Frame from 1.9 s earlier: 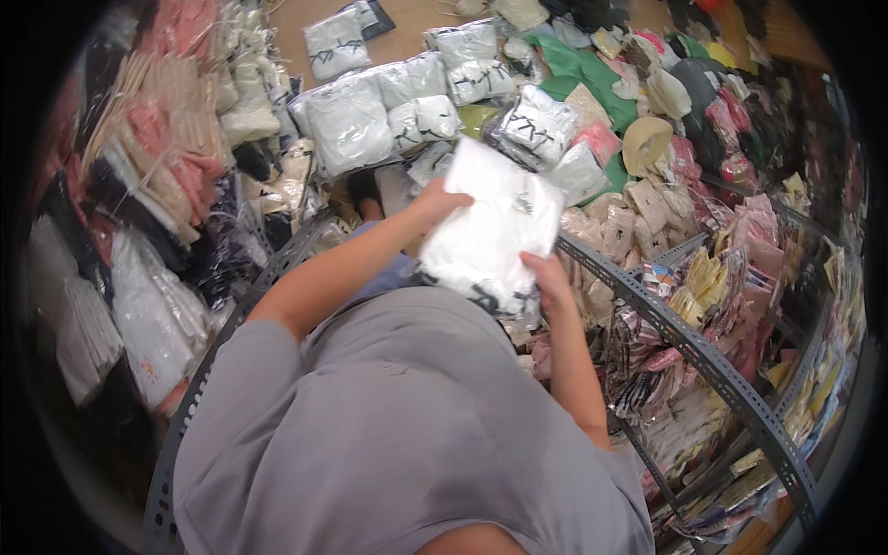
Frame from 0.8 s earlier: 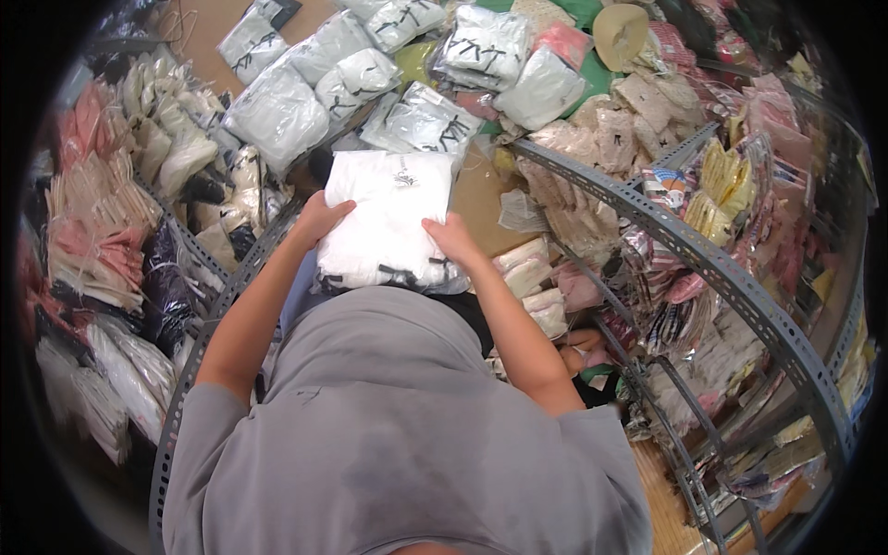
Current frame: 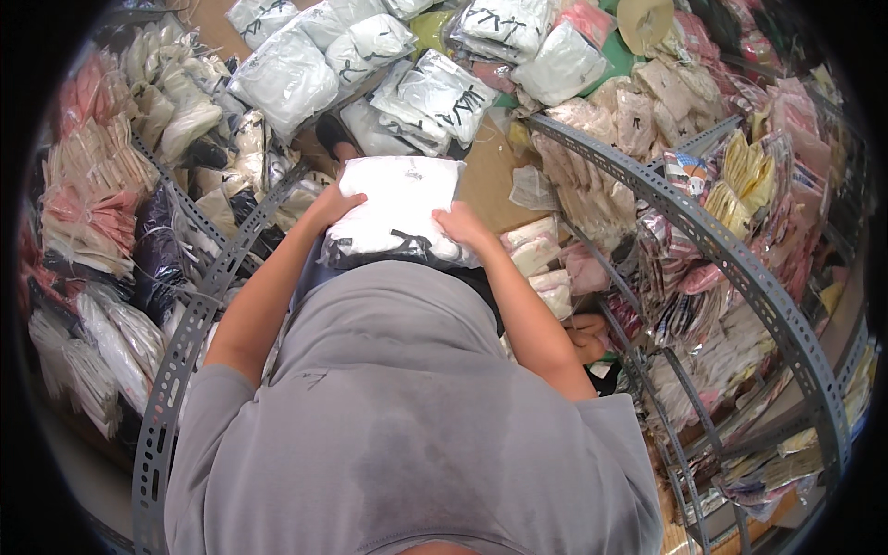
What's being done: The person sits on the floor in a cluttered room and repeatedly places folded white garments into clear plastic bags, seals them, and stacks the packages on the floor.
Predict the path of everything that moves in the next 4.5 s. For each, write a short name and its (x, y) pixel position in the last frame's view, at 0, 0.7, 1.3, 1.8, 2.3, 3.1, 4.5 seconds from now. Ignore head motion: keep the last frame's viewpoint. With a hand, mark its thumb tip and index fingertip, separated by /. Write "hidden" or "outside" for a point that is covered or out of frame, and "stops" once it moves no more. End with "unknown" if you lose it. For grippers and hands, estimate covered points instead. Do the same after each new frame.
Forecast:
stack of bagged white garments with black bows: (397, 211) (398, 211) (394, 209) (394, 207) (397, 204) (532, 160) hidden
left hand: (371, 196)/(346, 195) (373, 195)/(349, 195) (362, 199)/(338, 197) (362, 197)/(338, 194) (365, 195)/(340, 191) (503, 142)/(488, 123) (452, 173)/(455, 171)
right hand: (432, 212)/(444, 217) (432, 212)/(447, 216) (429, 212)/(442, 219) (427, 212)/(442, 217) (429, 210)/(444, 216) (549, 202)/(541, 196) (458, 176)/(463, 186)

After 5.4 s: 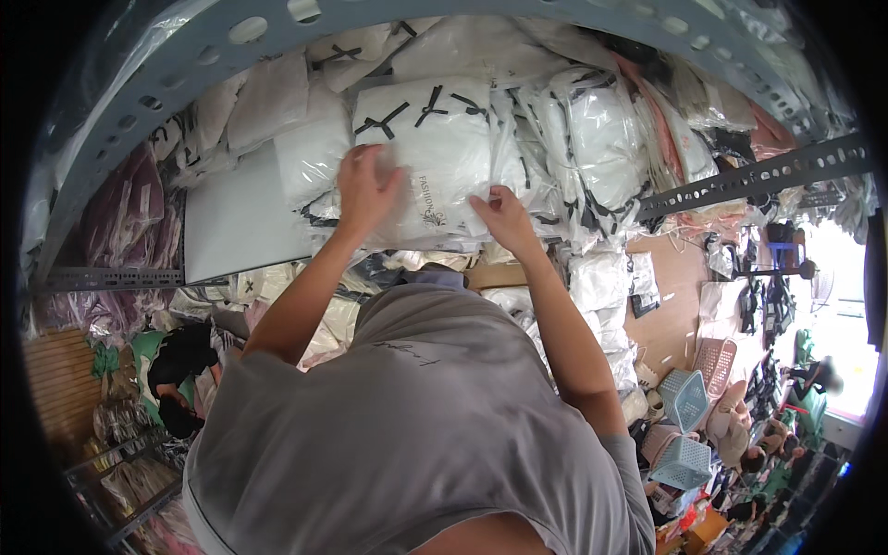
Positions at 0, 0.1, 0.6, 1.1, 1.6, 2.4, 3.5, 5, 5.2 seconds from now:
bagged white garment with black bows: (423, 155) (421, 157) (425, 172) (438, 203) (462, 260) (346, 357) (370, 316) (423, 281) (399, 278)
left hand: (400, 174)/(385, 152) (379, 183)/(352, 162) (381, 194)/(349, 175) (397, 217)/(387, 206) (422, 275)/(423, 257) (333, 345)/(343, 312) (331, 290)/(336, 285) (337, 285)/(341, 266) (321, 275)/(325, 263)
right hand: (474, 200)/(490, 197) (465, 201)/(488, 196) (469, 207)/(471, 207) (484, 267)/(487, 256) (491, 328)/(495, 321) (381, 393)/(379, 384) (444, 346)/(449, 340) (465, 320)/(474, 269) (444, 311)/(441, 291)

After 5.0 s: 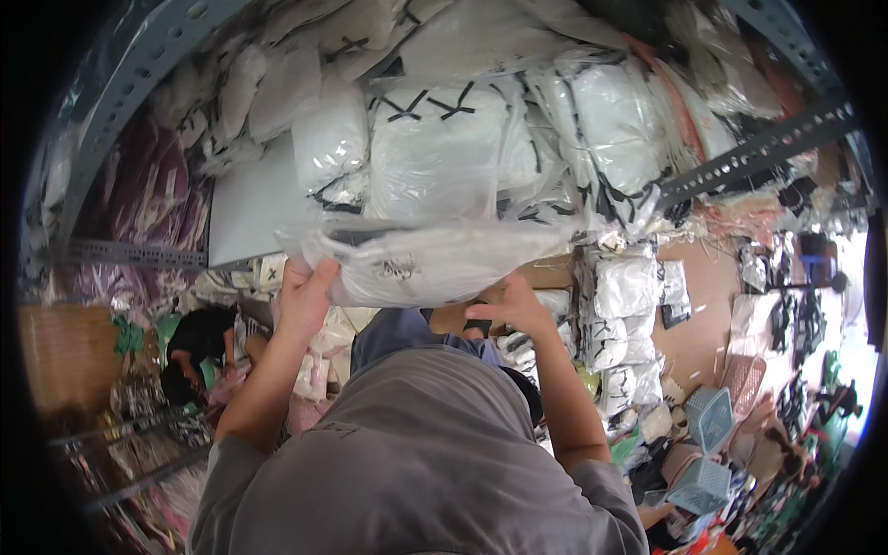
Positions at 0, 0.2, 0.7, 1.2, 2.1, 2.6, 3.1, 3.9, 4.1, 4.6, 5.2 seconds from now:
bagged white garment with black bows: (423, 261) (402, 258) (396, 270) (360, 298) (371, 272) (335, 284) (253, 262) (327, 142) (343, 138) (361, 138) (363, 137)
bagged white garment with bows and FASHION label: (434, 146) (434, 146) (434, 146) (434, 146) (434, 146) (434, 146) (434, 146) (447, 151) (472, 156) (488, 161) (494, 164)
left hand: (332, 258)/(339, 240) (322, 250)/(329, 241) (367, 298)/(345, 267) (351, 314)/(336, 294) (322, 271)/(320, 254) (317, 316)/(306, 298) (237, 274)/(234, 263) (306, 164)/(310, 159) (330, 156)/(324, 153) (345, 158)/(340, 174) (348, 159)/(347, 167)
right hand: (468, 306)/(481, 254) (447, 296)/(448, 276) (445, 294)/(449, 280) (416, 327)/(420, 305) (439, 267)/(437, 257) (381, 278)/(393, 260) (466, 225)/(465, 227) (470, 156)/(537, 121) (500, 171)/(559, 165) (513, 183)/(497, 175) (494, 169)/(501, 174)

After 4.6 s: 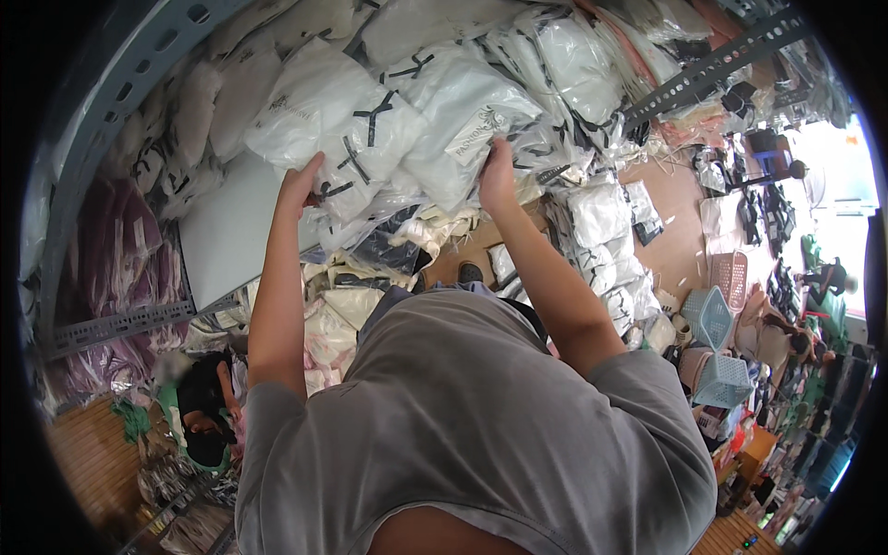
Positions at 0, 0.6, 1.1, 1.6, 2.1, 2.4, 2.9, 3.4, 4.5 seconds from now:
bagged white garment with black bows: (336, 128) (337, 127) (355, 116) (362, 117) stops
bagged white garment with bows and FASHION label: (465, 122) (472, 123) (523, 171) (457, 267) (500, 325) (518, 338) (533, 326) (531, 306) (577, 254)
left hand: (322, 153)/(315, 172) (324, 153)/(320, 164) (370, 140)/(360, 176) (419, 255)/(418, 228) (475, 307)/(492, 301) (505, 318)/(521, 316) (522, 305)/(541, 305) (520, 290)/(537, 288) (537, 235)/(545, 223)
right hand: (495, 137)/(477, 133) (478, 126)/(483, 131) (548, 207)/(559, 192) (481, 321)/(477, 293) (654, 526)/(656, 517) (700, 523)/(686, 531) (719, 497)/(701, 514) (744, 467)/(716, 485) (577, 300)/(589, 289)

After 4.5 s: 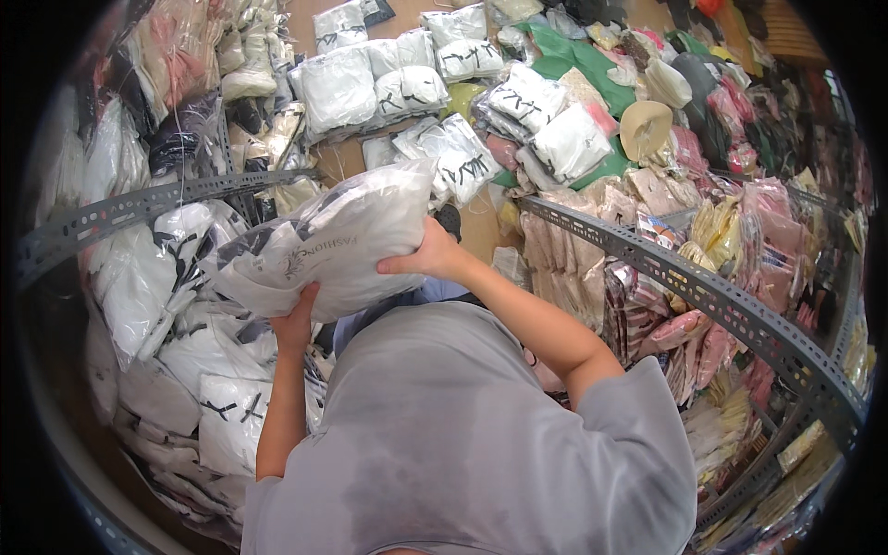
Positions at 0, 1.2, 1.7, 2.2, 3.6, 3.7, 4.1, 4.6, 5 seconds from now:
bagged white garment with bows and FASHION label: (330, 243) (329, 244) (330, 248) (333, 242) (452, 171) (462, 161) (504, 163) (537, 151) (491, 113)
right hand: (382, 269)/(378, 222) (382, 266)/(375, 238) (382, 265)/(376, 238) (383, 262)/(378, 237) (497, 169)/(499, 161) (511, 155)/(512, 145) (547, 162)/(544, 158) (581, 176)/(584, 175) (545, 130)/(556, 131)

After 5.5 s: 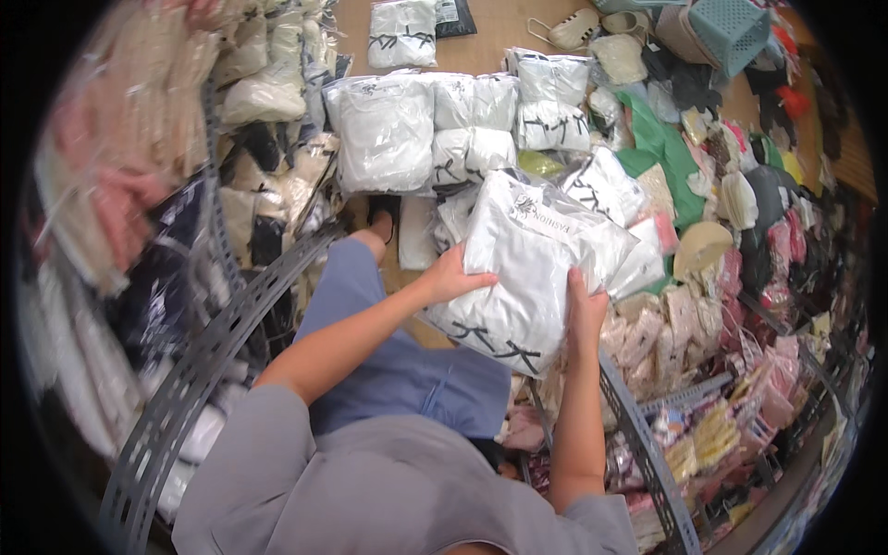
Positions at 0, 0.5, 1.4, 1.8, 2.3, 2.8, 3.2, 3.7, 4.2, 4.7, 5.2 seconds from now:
bagged white garment with bows and FASHION label: (527, 271) (486, 109) (497, 74) (484, 25) (472, 36) stops
flat bagged white garment with black bows: (402, 33) (402, 33) (402, 33) (402, 33) (402, 33) (385, 45) (385, 49) (393, 41) (402, 45) (394, 46) (393, 47)
black mailer parcel with white label: (452, 15) (452, 15) (452, 15) (452, 15) (452, 15) (452, 15) outside outside stops
left hand: (494, 279)/(489, 242) (470, 109)/(469, 97) (430, 101)/(422, 73) (431, 104)/(423, 76) stops
right hand: (574, 267)/(579, 261) (522, 121)/(536, 103) (530, 59)/(540, 45) (502, 10)/outside (449, 32)/(450, 32) (415, 52)/(422, 47) (433, 20)/(438, 12) (421, 46)/(428, 51) (421, 61)/(419, 40) (426, 36)/(440, 27) (421, 58)/(430, 60)

